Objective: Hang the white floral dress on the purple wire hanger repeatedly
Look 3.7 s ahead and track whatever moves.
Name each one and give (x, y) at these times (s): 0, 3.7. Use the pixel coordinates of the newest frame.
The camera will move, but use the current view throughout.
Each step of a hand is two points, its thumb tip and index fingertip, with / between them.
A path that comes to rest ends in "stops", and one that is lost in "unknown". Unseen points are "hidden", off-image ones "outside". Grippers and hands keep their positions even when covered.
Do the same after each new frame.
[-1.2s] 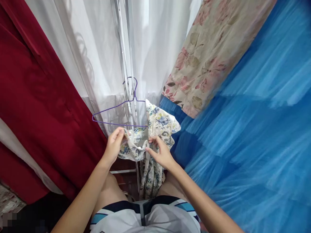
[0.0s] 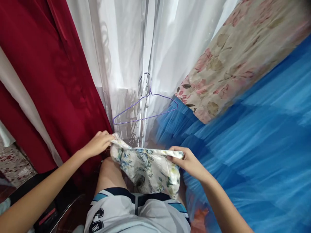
white floral dress: (147, 171) (154, 137)
purple wire hanger: (147, 107) (158, 85)
left hand: (114, 141)/(116, 143) (115, 102)/(112, 83)
right hand: (169, 157)/(170, 159) (226, 119)/(210, 108)

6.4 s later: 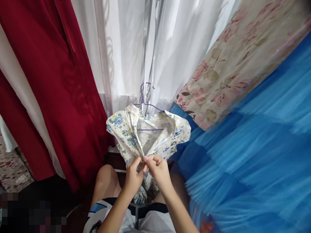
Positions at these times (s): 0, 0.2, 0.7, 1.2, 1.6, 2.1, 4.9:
white floral dress: (145, 144) (142, 145) (138, 149) (138, 136) (142, 154) (160, 174) (143, 145)
purple wire hanger: (147, 116) (147, 116) (147, 116) (147, 116) (147, 116) (147, 116) (163, 109)
left hand: (145, 166)/(145, 169) (145, 167)/(146, 171) (137, 127)/(140, 121) (103, 101)/(105, 104) (125, 126)/(125, 130) (154, 174)/(157, 171) unknown
right hand: (146, 154)/(146, 163) (151, 126)/(152, 135) (144, 118)/(145, 124) (143, 132)/(145, 137) (142, 150)/(144, 147) (163, 153)/(165, 157) (176, 129)/(180, 111)

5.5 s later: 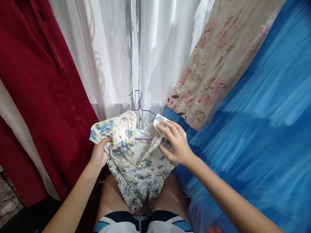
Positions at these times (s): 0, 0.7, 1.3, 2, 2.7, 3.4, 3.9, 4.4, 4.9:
white floral dress: (138, 159) (134, 156) (141, 149) (137, 153) (140, 156) (139, 159) (138, 148) (157, 156) (154, 151)
left hand: (111, 139)/(110, 133) (112, 151)/(105, 144) (143, 173)/(143, 169) (143, 165)/(143, 162) (143, 125)/(141, 128) (145, 124)/(141, 131) (96, 114)/(97, 120) (131, 145)/(129, 149) (150, 155)/(150, 141)
right hand: (160, 144)/(157, 128) (138, 161)/(141, 166) (143, 171)/(145, 176) (145, 123)/(149, 125) (145, 126)/(148, 131) (145, 130)/(151, 135) (151, 144)/(154, 149) (144, 154)/(143, 147) (160, 133)/(158, 133)

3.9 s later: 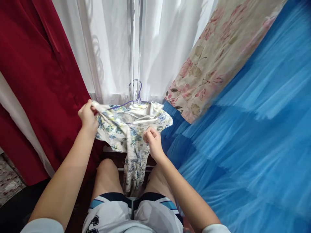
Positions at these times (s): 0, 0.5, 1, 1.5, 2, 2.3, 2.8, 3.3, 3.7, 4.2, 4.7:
white floral dress: (134, 136) (151, 145) (149, 140) (150, 157) (139, 156) (127, 145) (133, 136) (135, 143) (135, 142) (140, 146) (139, 145)
left hand: (93, 102)/(94, 108) (127, 134)/(125, 137) (144, 143)/(145, 130) (145, 150)/(145, 151) (114, 139)/(110, 139) (108, 120)/(106, 120) (117, 116)/(117, 115) (117, 116)/(113, 120) (116, 111)/(115, 110) (119, 110)/(118, 106) (107, 110)/(108, 106)
right hand: (146, 133)/(149, 137) (139, 142)/(139, 136) (156, 124)/(154, 124) (148, 139)/(145, 137) (156, 130)/(153, 128) (144, 126)/(142, 124) (157, 117)/(157, 117) (160, 116)/(165, 109) (162, 117)/(165, 117) unknown

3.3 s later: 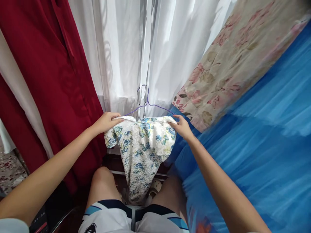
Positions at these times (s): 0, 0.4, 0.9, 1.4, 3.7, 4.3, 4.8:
white floral dress: (141, 149) (141, 148) (146, 152) (145, 152) (132, 152) (133, 147) (135, 144)
left hand: (124, 120)/(120, 123) (124, 115)/(123, 113) (126, 114)/(126, 110) (115, 113)/(116, 110) unknown
right hand: (168, 122)/(173, 115) (170, 123)/(173, 124) unknown

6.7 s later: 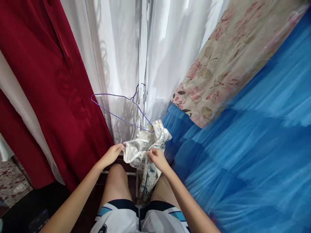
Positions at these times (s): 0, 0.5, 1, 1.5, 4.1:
white floral dress: (148, 155) (153, 177) (158, 153) (140, 150) (141, 140)
purple wire hanger: (127, 111) (127, 111) (127, 111) (127, 111) (155, 108)
left hand: (125, 146)/(123, 150) (153, 161)/(157, 157) (137, 154)/(134, 155) (110, 132)/(112, 131) (118, 124)/(129, 123)
right hand: (148, 153)/(150, 158) (152, 157)/(152, 163) (172, 121)/(173, 122) (154, 121)/(151, 118) (171, 127)/(174, 109)

